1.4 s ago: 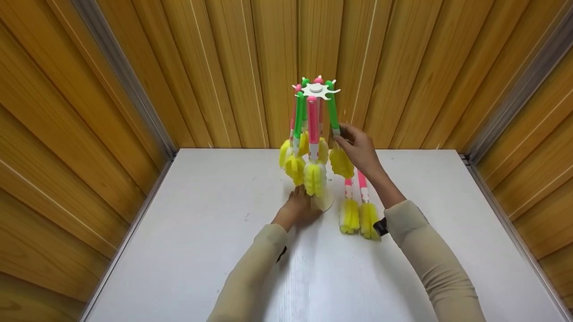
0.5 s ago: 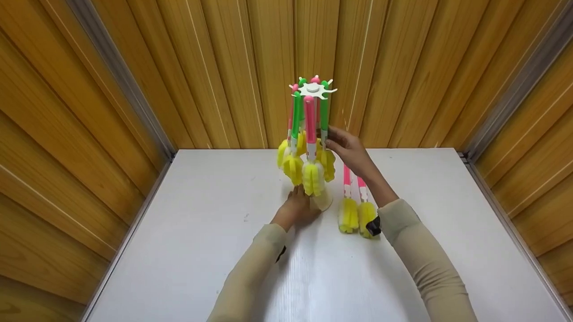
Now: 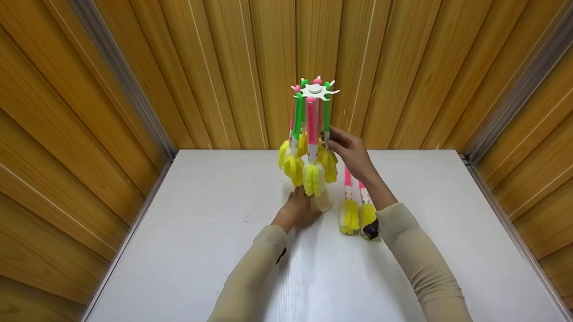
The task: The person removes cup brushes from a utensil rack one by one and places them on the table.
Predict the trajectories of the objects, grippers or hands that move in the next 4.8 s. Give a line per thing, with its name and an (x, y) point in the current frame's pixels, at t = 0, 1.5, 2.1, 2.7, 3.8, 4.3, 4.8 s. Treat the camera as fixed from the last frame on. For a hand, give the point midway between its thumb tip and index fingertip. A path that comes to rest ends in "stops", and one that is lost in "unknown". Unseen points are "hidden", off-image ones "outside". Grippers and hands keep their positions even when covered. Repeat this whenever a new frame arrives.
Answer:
green-handled cup brush with yellow sponge: (327, 136) (332, 135) (335, 136) (336, 135) (341, 133) (344, 134) (346, 140)
right hand: (331, 137) (338, 135) (340, 135) (341, 134) (346, 132) (348, 135) (350, 144)

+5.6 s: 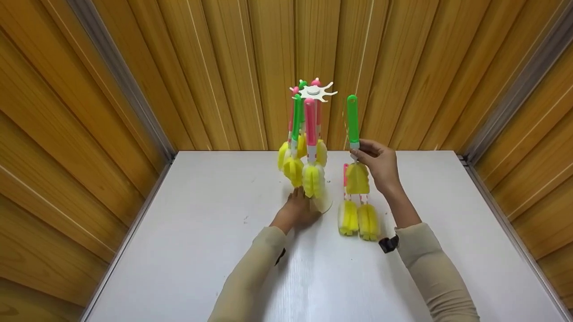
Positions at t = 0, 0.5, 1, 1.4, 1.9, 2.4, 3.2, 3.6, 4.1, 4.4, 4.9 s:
green-handled cup brush with yellow sponge: (355, 147) (361, 153) (373, 161) (382, 166) (390, 179) (390, 186) (387, 195) (385, 194) (384, 194) stops
right hand: (358, 148) (365, 155) (377, 162) (387, 167) (396, 177) (397, 183) (393, 191) (390, 190) (389, 189) stops

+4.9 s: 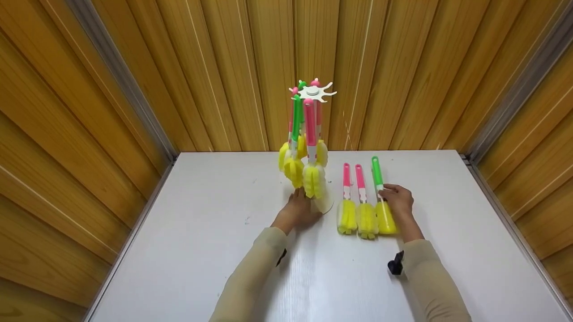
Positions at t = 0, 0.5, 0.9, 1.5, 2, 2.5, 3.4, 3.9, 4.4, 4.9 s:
green-handled cup brush with yellow sponge: (381, 195) (380, 197) (381, 198) (380, 198) (380, 199) (379, 200) (380, 200) (373, 178) stops
right hand: (387, 191) (386, 192) (386, 194) (386, 195) (385, 195) (384, 197) (384, 198) (371, 171) (339, 152) (322, 132)

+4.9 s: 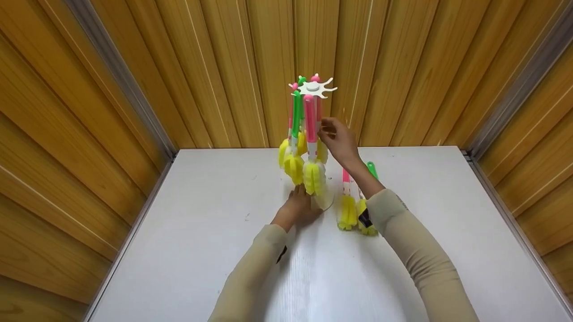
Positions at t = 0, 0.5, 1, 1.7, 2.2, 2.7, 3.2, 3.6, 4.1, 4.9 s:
pink-handled cup brush with yellow sponge: (320, 123) (320, 124) (321, 123) (323, 121) (324, 120) (326, 120) (331, 120) (336, 122) (345, 129) (348, 136)
right hand: (323, 129) (320, 127) (323, 126) (324, 123) (326, 122) (328, 122) (332, 122) (339, 124) (348, 130) (352, 136)

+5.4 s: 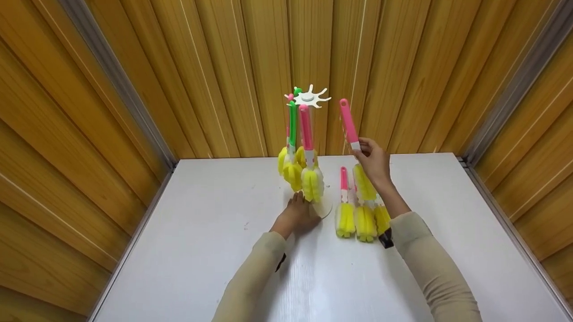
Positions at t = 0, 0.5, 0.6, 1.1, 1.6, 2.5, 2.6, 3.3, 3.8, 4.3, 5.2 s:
pink-handled cup brush with yellow sponge: (356, 149) (369, 156) (372, 157) (388, 167) (396, 176) (395, 187) (395, 188) (399, 191) (393, 192) stops
right hand: (360, 147) (375, 154) (376, 154) (394, 163) (402, 171) (401, 182) (401, 182) (406, 186) (399, 186) stops

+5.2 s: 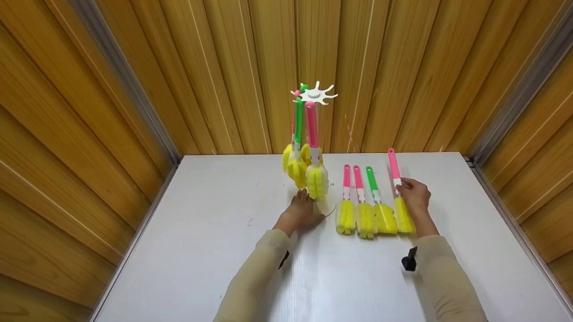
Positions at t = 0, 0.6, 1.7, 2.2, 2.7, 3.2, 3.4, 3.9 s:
right hand: (404, 185) (406, 189) (400, 193) (400, 194) (400, 195) (399, 186) (384, 185) (329, 195)

